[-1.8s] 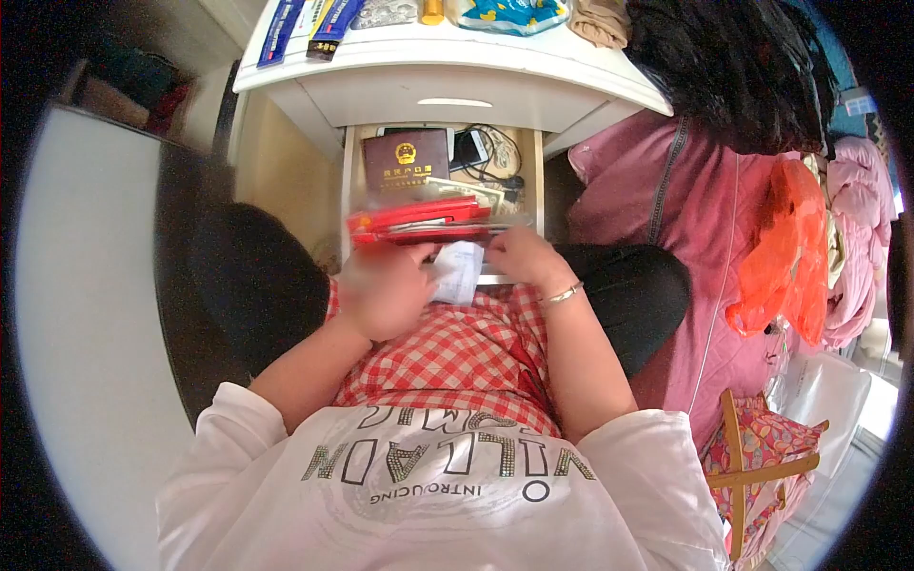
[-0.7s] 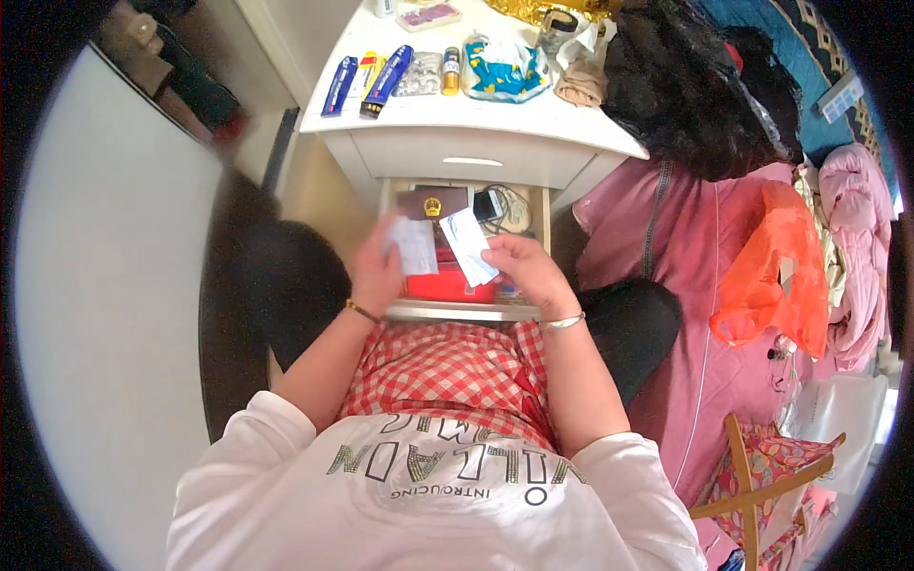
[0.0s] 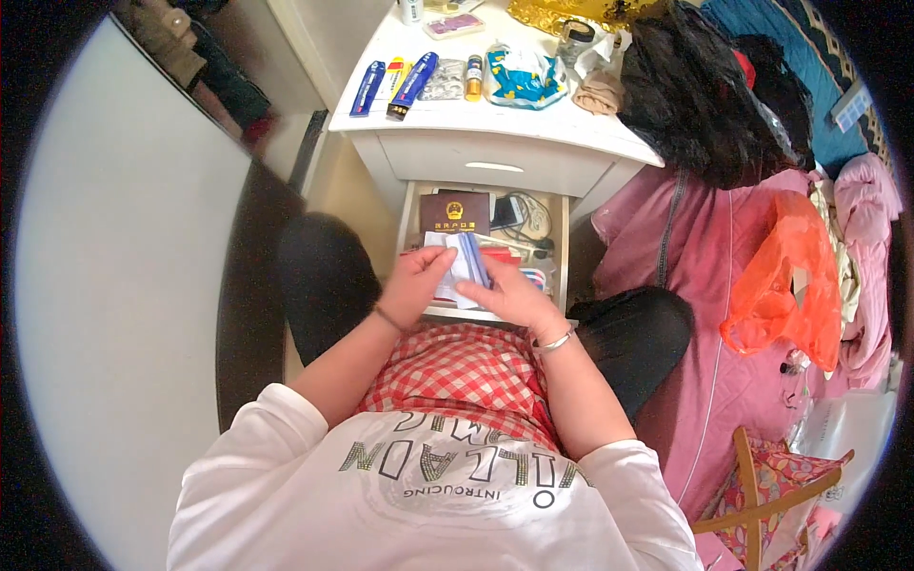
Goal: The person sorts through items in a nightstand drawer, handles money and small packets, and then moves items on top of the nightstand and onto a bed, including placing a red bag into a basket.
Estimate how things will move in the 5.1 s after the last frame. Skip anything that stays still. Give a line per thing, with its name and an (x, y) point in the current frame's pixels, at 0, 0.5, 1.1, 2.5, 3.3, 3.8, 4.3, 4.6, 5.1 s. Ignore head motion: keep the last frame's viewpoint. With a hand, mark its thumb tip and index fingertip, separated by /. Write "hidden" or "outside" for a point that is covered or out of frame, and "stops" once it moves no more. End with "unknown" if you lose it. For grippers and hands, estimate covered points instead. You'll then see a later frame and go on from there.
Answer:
white paper receipts: (456, 266) (464, 252) (489, 247) (468, 253) (462, 238) (466, 252) (461, 244) (454, 245) (452, 265)
left hand: (451, 256)/(459, 260) (439, 247)/(434, 243) (471, 259)/(480, 256) (452, 259)/(461, 264) (417, 251)/(417, 242) (435, 270)/(442, 256) (417, 257)/(427, 245) (403, 241)/(420, 235) (380, 223)/(417, 246)
right hand: (461, 285)/(467, 266) (490, 250)/(492, 258) (462, 269)/(476, 257) (475, 264)/(468, 267) (541, 221)/(554, 213) (480, 262)/(485, 248) (472, 269)/(475, 261) (469, 273)/(471, 265) (461, 283)/(463, 272)

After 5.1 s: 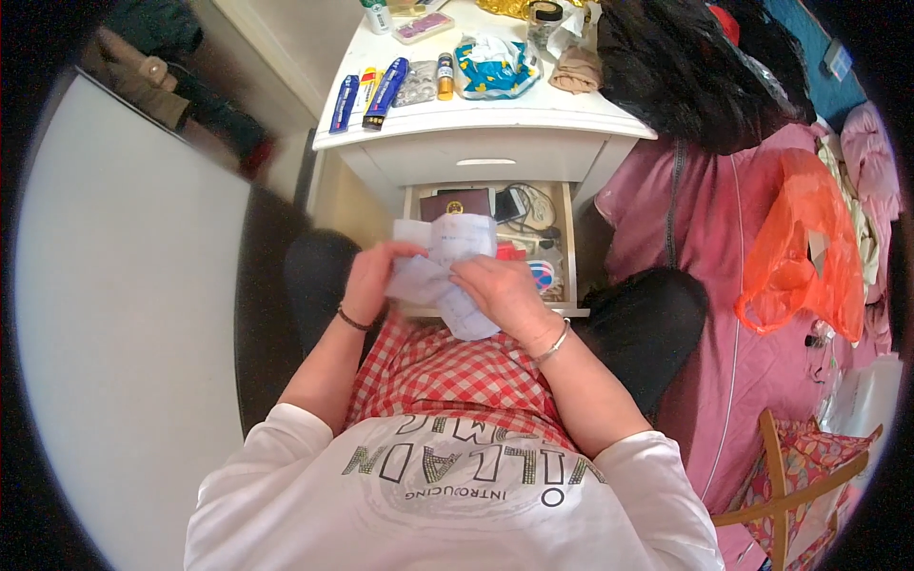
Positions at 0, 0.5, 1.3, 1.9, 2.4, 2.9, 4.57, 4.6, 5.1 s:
left hand: (374, 234)/(416, 251) (438, 285)/(440, 272) (453, 254)/(447, 244) (436, 232)/(444, 225) (448, 243)/(456, 241) (423, 250)/(424, 240) (397, 254)/(396, 244) (396, 247)/(391, 232) (431, 250)/(435, 247)
right hand: (461, 284)/(462, 273) (467, 282)/(470, 256) (482, 248)/(481, 242) (475, 250)/(479, 248) (472, 254)/(477, 252) (453, 270)/(462, 264) (491, 252)/(490, 244) (489, 254)/(489, 246) (501, 230)/(490, 234)

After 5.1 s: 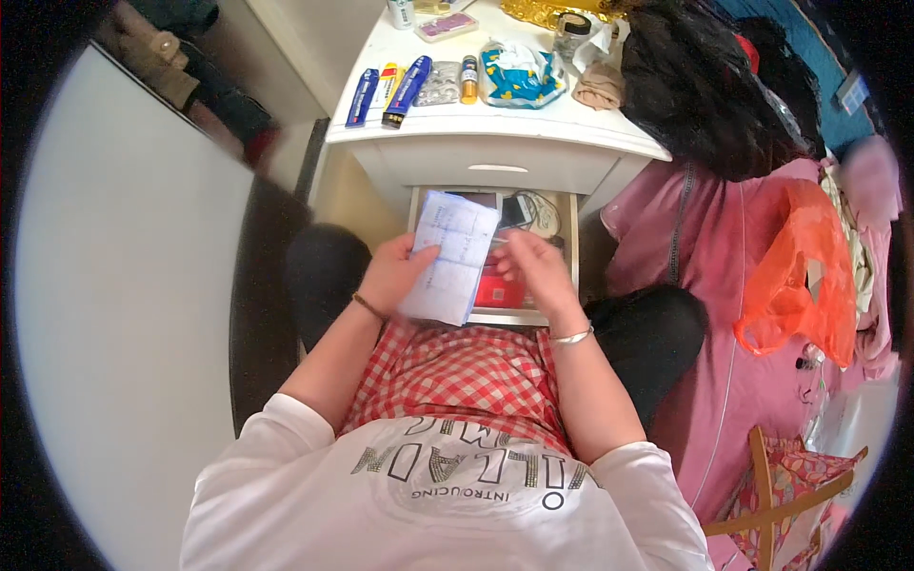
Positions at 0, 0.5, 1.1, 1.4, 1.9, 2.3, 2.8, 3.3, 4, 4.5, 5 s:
white paper receipts: (450, 257) (458, 265) (460, 264) (459, 279) (462, 282) (464, 278) (462, 273) (449, 286) (510, 235) (479, 292) hidden
stack of red envelopes: (494, 287) (494, 287) (494, 287) (494, 287) (494, 287) (494, 287) (494, 287) (494, 287) (494, 287) (469, 263) (473, 272)
left hand: (437, 252)/(440, 249) (444, 242)/(453, 242) (444, 243)/(453, 243) (445, 266)/(452, 259) (431, 246)/(458, 253) (455, 284)/(463, 264) (452, 282)/(453, 265) (429, 283)/(437, 276) (474, 240)/(493, 219) (462, 295)/(464, 288) (458, 308)/(462, 308)
right hand: (509, 237)/(497, 240) (478, 264)/(472, 263) (482, 263)/(479, 260) (480, 266)/(472, 263) (499, 270)/(484, 274) (498, 264)/(479, 259) (473, 273)/(476, 264) (476, 280)/(467, 274) (538, 228)/(536, 223) (511, 287)/(509, 285) (499, 311)/(498, 313)

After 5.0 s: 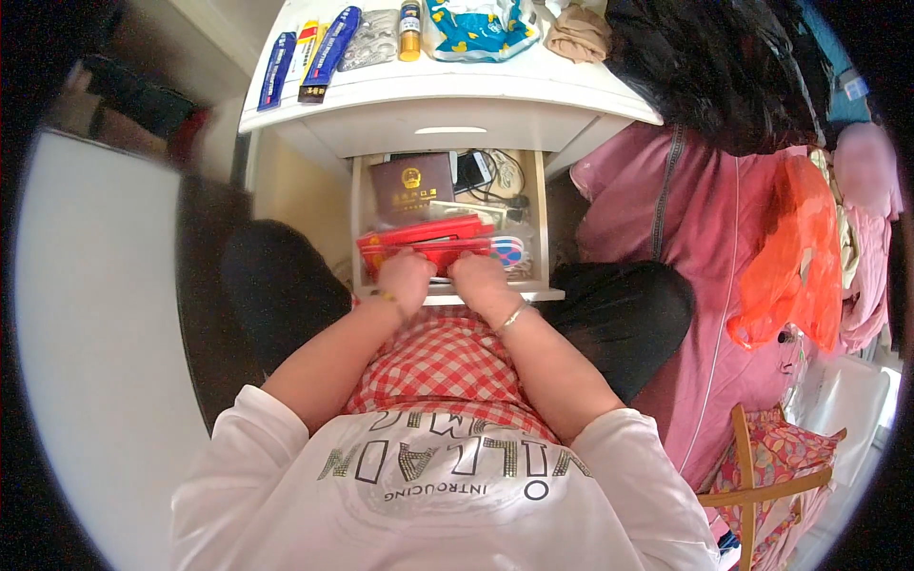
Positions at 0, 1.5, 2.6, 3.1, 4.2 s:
stack of red envelopes: (433, 244) (439, 274) hidden (441, 278) (440, 281)
pale green banknote: (468, 211) (468, 211) (462, 203) (466, 209) (478, 174)
left hand: (421, 278)/(425, 278) (453, 295)/(448, 254) unknown
right hand: (465, 277)/(464, 278) (470, 271)/(475, 266) (508, 198)/(507, 199) (515, 220)/(519, 206) (508, 183)/(511, 163)

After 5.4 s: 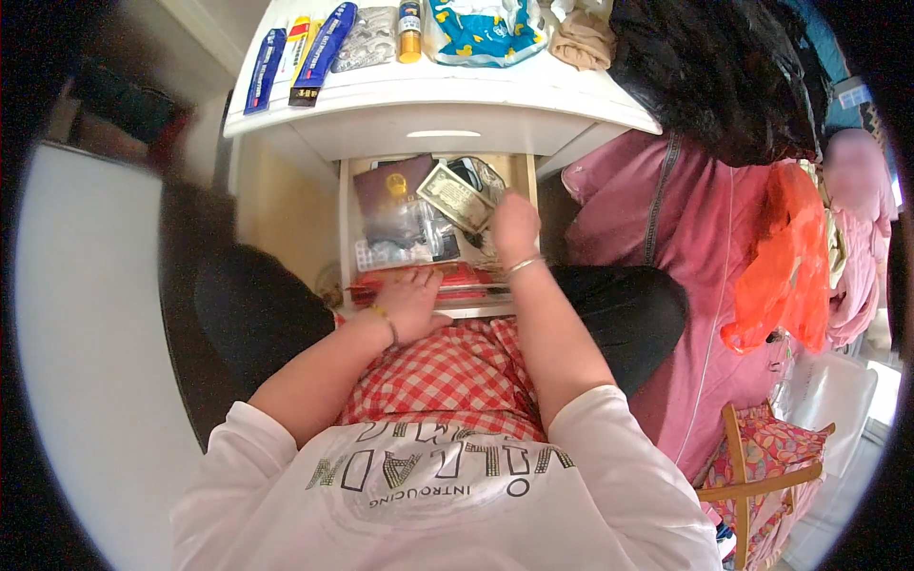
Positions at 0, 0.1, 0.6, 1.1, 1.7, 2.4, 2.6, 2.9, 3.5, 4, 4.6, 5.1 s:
stack of red envelopes: (427, 284) (427, 287) (425, 286) (425, 282) (426, 282) (427, 284) (426, 285) (398, 284) (415, 284) (391, 291) (416, 286) (393, 289)
pale green banknote: (457, 198) (460, 200) (458, 201) (460, 197) (462, 195) (472, 187) (475, 189) (495, 199) stops
small clear plastic bag: (398, 233) (398, 233) (398, 233) (398, 233) (398, 233) (398, 233) (398, 233) (386, 232) (419, 194) (458, 182) stops
small white calculator: (381, 254) (381, 254) (381, 254) (381, 254) (381, 254) (381, 254) (381, 254) (381, 254) (381, 254) (384, 250) (427, 186) (386, 246)
left hand: (447, 320)/(436, 272) (449, 322)/(437, 273) (448, 322)/(438, 276) (450, 318)/(441, 271) (452, 317)/(443, 269) (454, 319)/(444, 271) (454, 320)/(444, 272) (449, 322)/(444, 278) stops
right hand: (502, 205)/(501, 209) (510, 209)/(508, 214) (502, 212)/(504, 216) (505, 189)/(500, 194) (506, 191)/(505, 191) (491, 191)/(490, 185) (481, 198)/(485, 182) (412, 237)/(393, 210) (436, 218)/(443, 174) (406, 247)/(393, 224) (439, 211)/(450, 174) (403, 269)/(400, 234)

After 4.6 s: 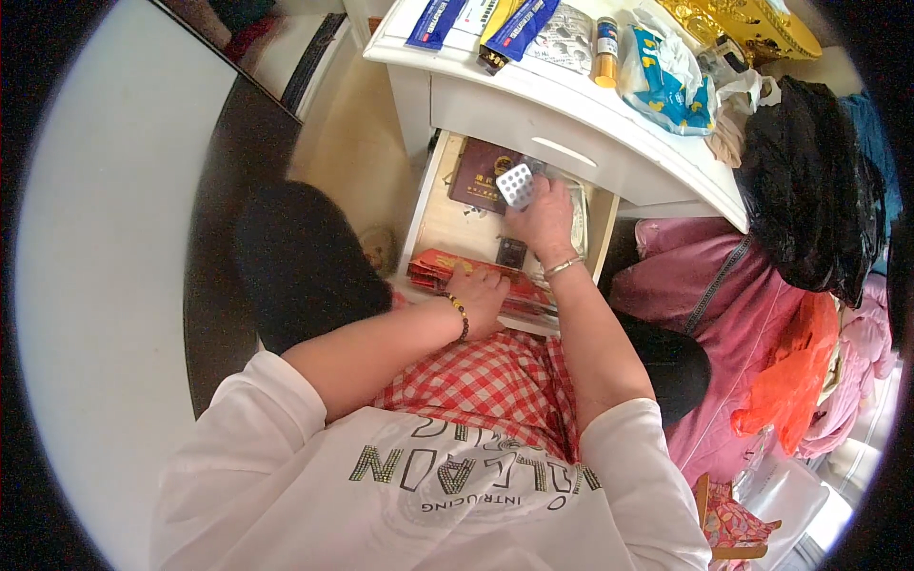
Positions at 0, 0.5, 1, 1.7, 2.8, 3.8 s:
stack of red envelopes: (470, 278) (445, 273) (461, 280) (476, 279) (472, 280) (462, 281)
small white calculator: (518, 187) (454, 229) stops
right hand: (515, 213)/(537, 182) (458, 255)/(466, 221) (495, 232)/(489, 223) (535, 212)/(536, 207) (513, 241)/(515, 236) (486, 230)/(477, 219)

